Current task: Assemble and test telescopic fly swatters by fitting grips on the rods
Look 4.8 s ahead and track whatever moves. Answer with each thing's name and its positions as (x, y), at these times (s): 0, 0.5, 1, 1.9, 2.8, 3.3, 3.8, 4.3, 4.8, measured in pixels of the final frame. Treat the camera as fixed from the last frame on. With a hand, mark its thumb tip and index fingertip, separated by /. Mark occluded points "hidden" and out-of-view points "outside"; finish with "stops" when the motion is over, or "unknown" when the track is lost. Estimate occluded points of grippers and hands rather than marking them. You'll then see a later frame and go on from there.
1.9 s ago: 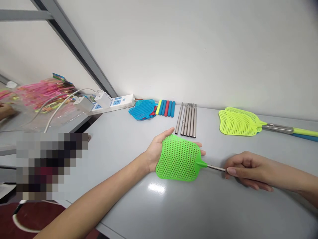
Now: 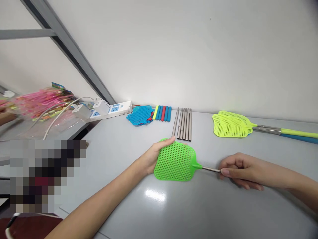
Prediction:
green telescopic fly swatter: (205, 168) (200, 156) (193, 152) (197, 157) (201, 161) (205, 165) (206, 168) stops
left hand: (174, 138)/(184, 144) (161, 126)/(166, 132) (156, 125)/(159, 130) (163, 131)/(165, 134) (166, 133)/(166, 141) (171, 137)/(172, 143) (175, 140)/(178, 141) (171, 138)/(184, 142) (167, 134)/(187, 142)
right hand: (221, 172)/(228, 183) (241, 175)/(251, 181) unknown

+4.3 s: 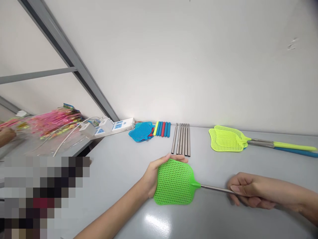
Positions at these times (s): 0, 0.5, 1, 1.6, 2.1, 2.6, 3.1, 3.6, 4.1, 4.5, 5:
left hand: (171, 154)/(184, 158) (168, 150)/(187, 158) (169, 149)/(186, 157) (169, 149)/(188, 160) (169, 150)/(188, 162) (168, 149)/(181, 165) stops

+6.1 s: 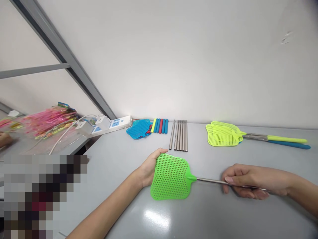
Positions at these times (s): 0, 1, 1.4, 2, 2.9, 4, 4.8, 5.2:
green telescopic fly swatter: (204, 179) (204, 179) (203, 177) (201, 180) (202, 180) (204, 180) (199, 176) (196, 175)
left hand: (168, 151)/(174, 161) (171, 149)/(177, 157) (165, 146)/(165, 146) (191, 183)/(194, 180) (189, 181)/(188, 186) (191, 181)/(190, 184) (183, 176)/(181, 181) (175, 174)/(177, 181)
right hand: (224, 179)/(227, 193) (225, 179)/(226, 192) (225, 178)/(224, 190) (223, 184)/(225, 193) (221, 181)/(228, 191) (222, 180)/(230, 191) (225, 187)/(228, 189) (220, 180)/(235, 188)

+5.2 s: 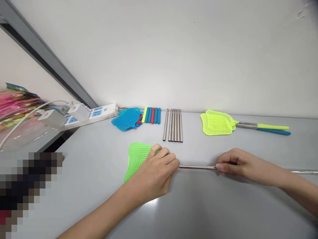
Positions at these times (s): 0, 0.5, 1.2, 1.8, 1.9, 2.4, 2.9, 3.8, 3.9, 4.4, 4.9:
green telescopic fly swatter: (193, 167) (201, 185) (197, 164) (195, 156) (195, 157) (196, 159) (197, 162) (198, 171) (196, 170) (184, 162) (174, 160)
left hand: (171, 167)/(173, 175) (172, 182)/(180, 189) (175, 164)/(171, 173) (166, 155)/(164, 164) (166, 156)/(164, 165) (167, 156)/(166, 165) (168, 159)/(168, 169) (174, 168)/(173, 178) (173, 167)/(172, 177) (172, 162)/(170, 172) (174, 162)/(171, 166)
right hand: (217, 170)/(231, 177) (211, 182)/(229, 197) (224, 170)/(232, 172) (232, 162)/(242, 163) (231, 162)/(243, 164) (232, 163)/(237, 172) (229, 165)/(239, 175) (221, 173)/(231, 183) (217, 172)/(226, 182) (192, 163)/(199, 173) (175, 159)/(178, 170)

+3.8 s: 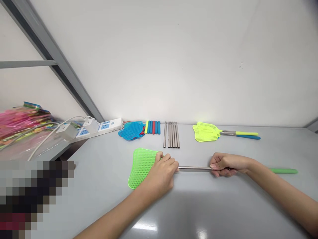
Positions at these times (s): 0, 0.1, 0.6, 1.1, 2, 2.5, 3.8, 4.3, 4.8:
green telescopic fly swatter: (193, 168) (192, 167) (182, 161) (174, 160) (177, 150) (182, 154) (185, 158) (187, 149) (189, 152)
left hand: (174, 167)/(174, 175) (173, 166)/(173, 174) (172, 162)/(171, 170) (174, 161)/(171, 167) (159, 151)/(157, 158) (165, 157)/(162, 165) (173, 162)/(167, 170) (161, 145)/(167, 141) (153, 140)/(153, 141)
right hand: (210, 169)/(219, 176) (207, 168)/(215, 176) (188, 162)/(194, 170) (174, 159)/(177, 169) (193, 149)/(196, 155) (194, 153)/(200, 160) (195, 155)/(197, 164) (202, 150)/(202, 155) (203, 153)/(202, 159)

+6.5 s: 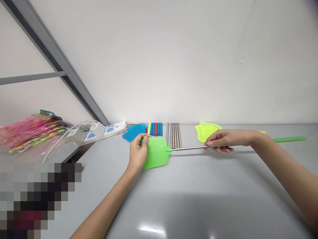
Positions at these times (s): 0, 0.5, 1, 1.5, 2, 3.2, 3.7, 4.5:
green telescopic fly swatter: (190, 149) (184, 144) (184, 145) (188, 148) (189, 149) (189, 153) stops
left hand: (148, 136)/(151, 138) (136, 132)/(140, 133) (139, 133)/(142, 129) (149, 138)/(151, 136) (151, 139)/(152, 139) (150, 143)/(151, 146) stops
right hand: (209, 146)/(215, 152) (215, 142)/(222, 148) (214, 145)/(228, 150) (215, 148)/(231, 150) (215, 147)/(231, 150) (211, 149)/(217, 155) (208, 149)/(216, 156) (208, 150)/(216, 157)

